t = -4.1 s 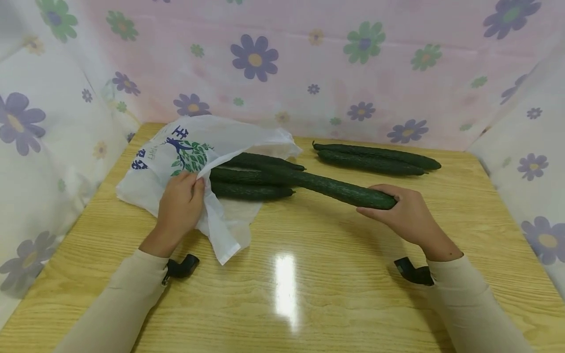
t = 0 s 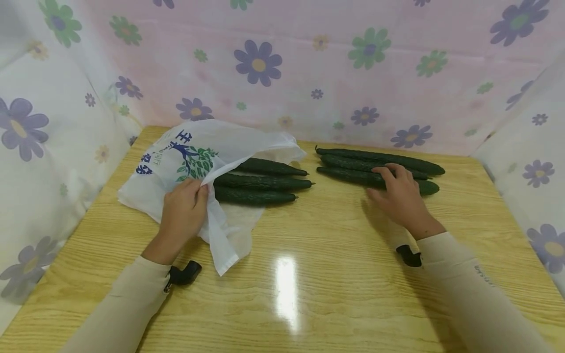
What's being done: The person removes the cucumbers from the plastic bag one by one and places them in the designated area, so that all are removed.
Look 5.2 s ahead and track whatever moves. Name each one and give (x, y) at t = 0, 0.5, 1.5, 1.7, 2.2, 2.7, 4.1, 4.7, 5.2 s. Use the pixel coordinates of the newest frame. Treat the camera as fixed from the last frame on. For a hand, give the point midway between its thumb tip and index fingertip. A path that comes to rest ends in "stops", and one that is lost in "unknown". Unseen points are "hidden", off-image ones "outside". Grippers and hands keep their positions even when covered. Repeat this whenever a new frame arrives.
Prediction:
right hand: (377, 182) (350, 181) (301, 176) (293, 177) (279, 189) (276, 199) (277, 203) (275, 201) (273, 198)

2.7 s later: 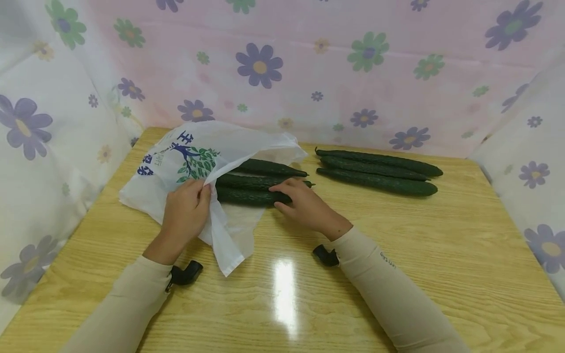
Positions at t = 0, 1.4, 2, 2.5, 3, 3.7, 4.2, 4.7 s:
right hand: (277, 199) (277, 203) (276, 201) (274, 198) (268, 203) (270, 199) (278, 196) (297, 200)

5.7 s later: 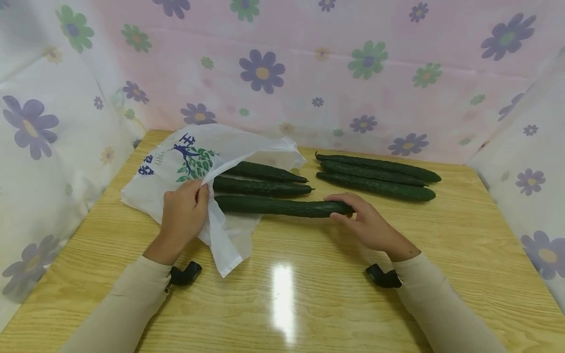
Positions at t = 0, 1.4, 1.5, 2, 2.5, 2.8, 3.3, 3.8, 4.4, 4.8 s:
dark green cucumber: (279, 206) (356, 210) (364, 211) (389, 213) (397, 206) (395, 201) (386, 198) (383, 199) stops
right hand: (334, 208) (412, 216) (419, 217) (443, 220) (451, 215) (448, 211) (434, 206) (435, 205) (433, 206) (419, 201)

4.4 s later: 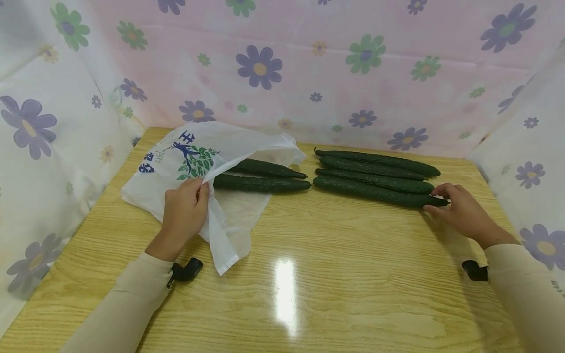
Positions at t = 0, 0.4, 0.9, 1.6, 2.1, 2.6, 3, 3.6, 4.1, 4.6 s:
right hand: (433, 201) (418, 196) (381, 197) (307, 195) (284, 190) (277, 186) (275, 186) (272, 190) (270, 192) (277, 196)

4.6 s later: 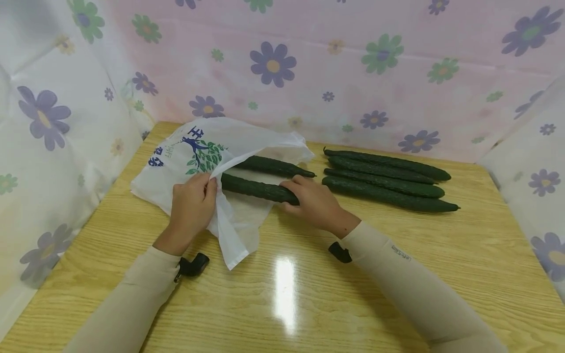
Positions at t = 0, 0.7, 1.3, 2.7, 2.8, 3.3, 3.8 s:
dark green cucumber: (268, 191) (285, 195) (313, 199) (379, 216) (382, 217) (388, 215) (389, 209)
right hand: (286, 196) (313, 201) (345, 208) (414, 227) (417, 228) (424, 226) (429, 219)

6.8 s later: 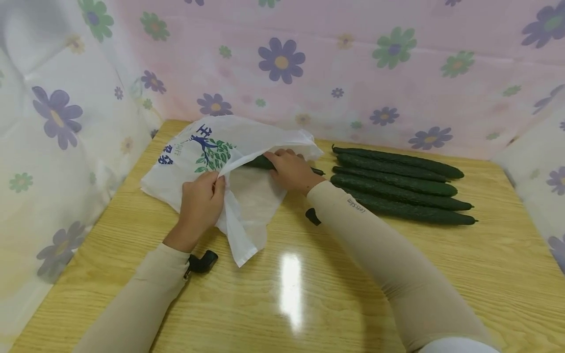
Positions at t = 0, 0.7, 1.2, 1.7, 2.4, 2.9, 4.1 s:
dark green cucumber: (262, 162) (261, 165) (261, 164) (270, 174) (292, 191) (310, 203) (373, 224)
right hand: (271, 163) (268, 165) (267, 164) (277, 174) (293, 193) (312, 206) (374, 228)

